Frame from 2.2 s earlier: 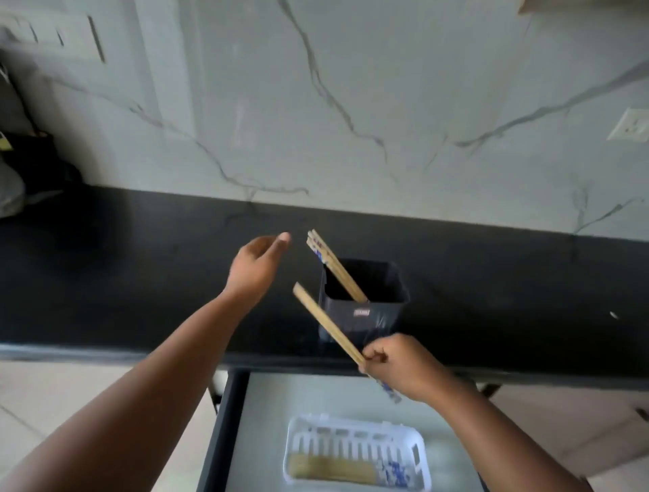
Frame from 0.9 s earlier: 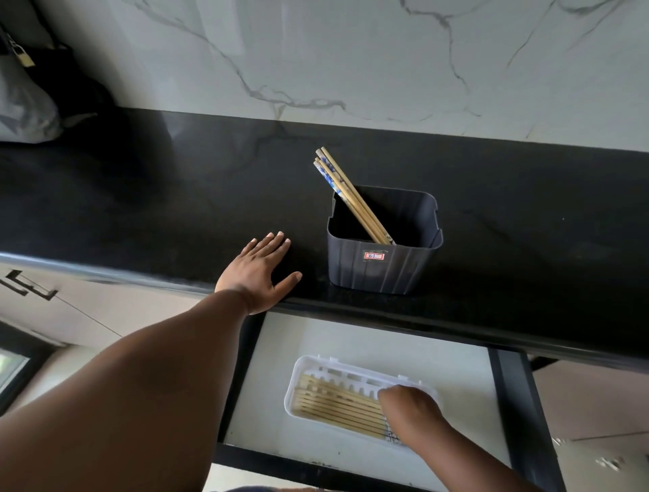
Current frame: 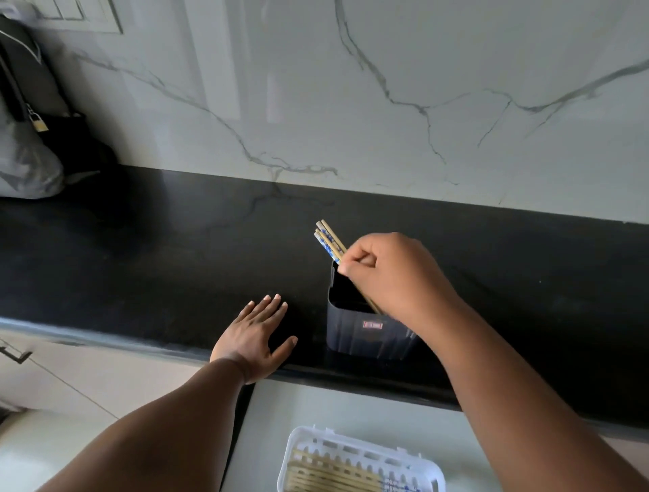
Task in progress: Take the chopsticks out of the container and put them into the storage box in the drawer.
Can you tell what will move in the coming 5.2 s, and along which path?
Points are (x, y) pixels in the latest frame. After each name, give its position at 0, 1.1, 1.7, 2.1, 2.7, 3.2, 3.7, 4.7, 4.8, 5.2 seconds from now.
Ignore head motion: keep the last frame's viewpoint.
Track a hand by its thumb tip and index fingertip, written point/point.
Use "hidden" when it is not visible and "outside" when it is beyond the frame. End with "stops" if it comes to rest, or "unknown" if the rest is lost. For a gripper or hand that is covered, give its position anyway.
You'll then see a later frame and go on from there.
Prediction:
pair of wooden chopsticks with blue-patterned ends: (352, 276) (377, 267) (401, 238) (396, 238) (374, 253) (351, 257) (330, 273) (357, 468) stops
left hand: (293, 335)/(285, 297) (292, 334)/(285, 294) (350, 211)/(353, 194) (386, 248)/(394, 245) (374, 231)/(391, 230) (359, 245)/(370, 245) (335, 268)/(341, 270) (319, 331)/(299, 294) stops
right hand: (345, 264)/(342, 271) (367, 258)/(377, 272) (403, 196)/(399, 196) (425, 178)/(415, 175) (392, 276)/(359, 257) (379, 267)/(344, 235) (321, 314)/(324, 311) (413, 482)/(402, 485) (413, 483)/(403, 486) (404, 475)/(388, 471)

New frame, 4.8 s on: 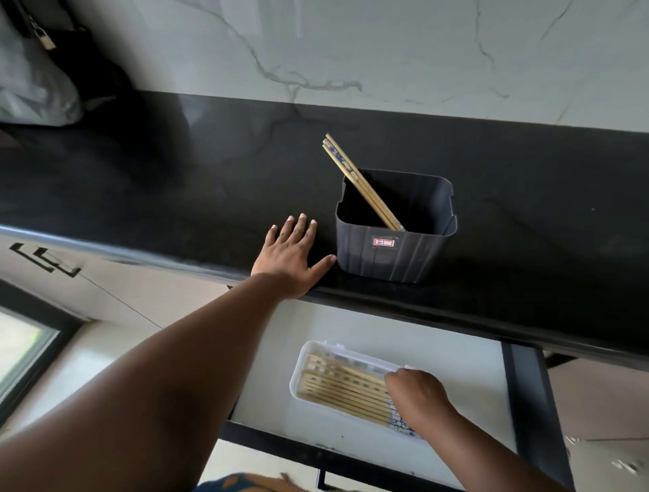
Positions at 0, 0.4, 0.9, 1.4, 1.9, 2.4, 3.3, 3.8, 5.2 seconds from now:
pair of wooden chopsticks with blue-patterned ends: (364, 379) (365, 378) (378, 378) hidden hidden hidden hidden hidden hidden
pair of wooden chopsticks with blue-patterned ends: (369, 191) (369, 191) (369, 191) (363, 190) (367, 188) (458, 101) (487, 128) (494, 165) (387, 102)
left hand: (330, 254)/(312, 218) (332, 254)/(313, 218) (331, 255)/(312, 218) (331, 254)/(312, 215) (330, 253)/(313, 214) (313, 212)/(304, 201) (527, 115)/(547, 48) (493, 154)/(584, 119) (398, 64)/(395, 89)
right hand: (419, 397)/(408, 398) (410, 390)/(396, 385) (379, 255)/(371, 251) (356, 181)/(365, 176) (365, 174)/(368, 187) (480, 27)/(478, 34) outside/(551, 7) (561, 9)/(540, 31) outside/(374, 14)

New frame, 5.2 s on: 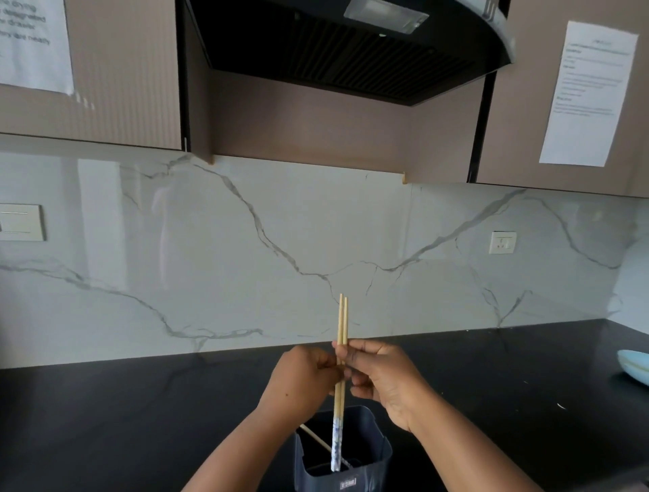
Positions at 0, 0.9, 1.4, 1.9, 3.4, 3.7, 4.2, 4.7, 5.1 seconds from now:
pair of wooden chopsticks with blue-patterned ends: (340, 382) (355, 488) outside outside outside outside hidden hidden hidden
single wooden chopstick with blue-patterned end: (320, 441) (320, 441) (320, 441) (320, 441) (320, 441) (320, 441) (320, 441) (315, 437) (355, 344)
left hand: (343, 364)/(346, 379) (272, 420)/(252, 410) outside/(230, 479) outside/(230, 479) outside/(230, 479) outside/(230, 480) outside/(231, 478) stops
right hand: (333, 349)/(330, 347) outside outside outside outside outside (333, 432)/(331, 428) (324, 442)/(322, 450) (354, 363)/(349, 354)

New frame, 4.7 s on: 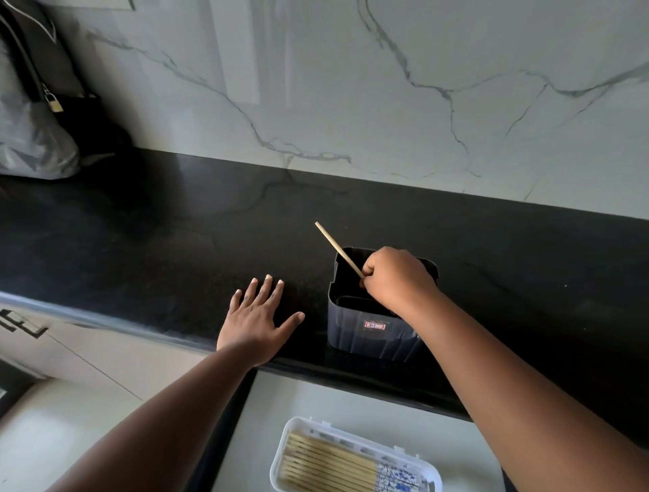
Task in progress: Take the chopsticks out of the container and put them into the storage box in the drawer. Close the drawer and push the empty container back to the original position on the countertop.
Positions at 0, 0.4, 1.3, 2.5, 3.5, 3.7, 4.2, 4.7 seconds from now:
single wooden chopstick with blue-patterned end: (359, 272) (423, 158) (349, 466) hidden hidden hidden hidden hidden
kitchen drawer with black handle: (363, 451) (363, 451) (363, 451) (363, 451) outside (372, 488) (385, 439) (375, 431)
left hand: (300, 312)/(279, 276) (300, 311)/(278, 276) (300, 313)/(279, 278) (299, 356)/(278, 317) outside outside (295, 464)/(287, 398) (337, 285)/(304, 248)
right hand: (367, 281)/(363, 286) (411, 190)/(410, 174) (362, 468)/(357, 470) outside outside outside (430, 486)/(460, 433) (414, 310)/(451, 275)

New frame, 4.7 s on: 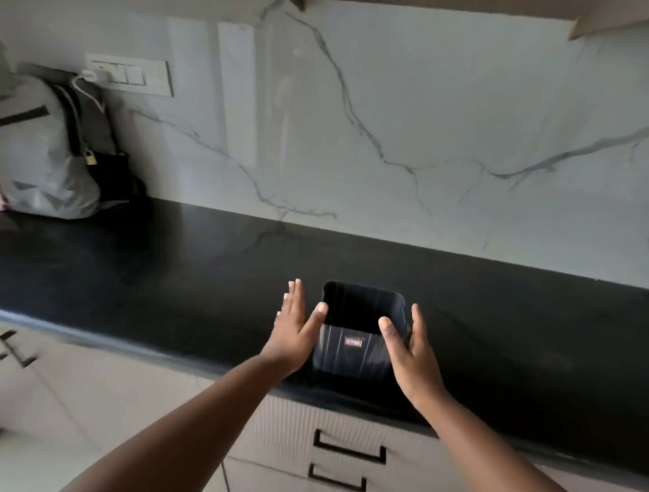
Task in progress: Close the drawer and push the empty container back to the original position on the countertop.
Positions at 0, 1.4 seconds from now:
dark gray plastic container: (358, 331) (367, 273)
left hand: (324, 305)/(298, 279) (346, 241)/(340, 240)
right hand: (382, 323)/(413, 302) (385, 252)/(404, 243)

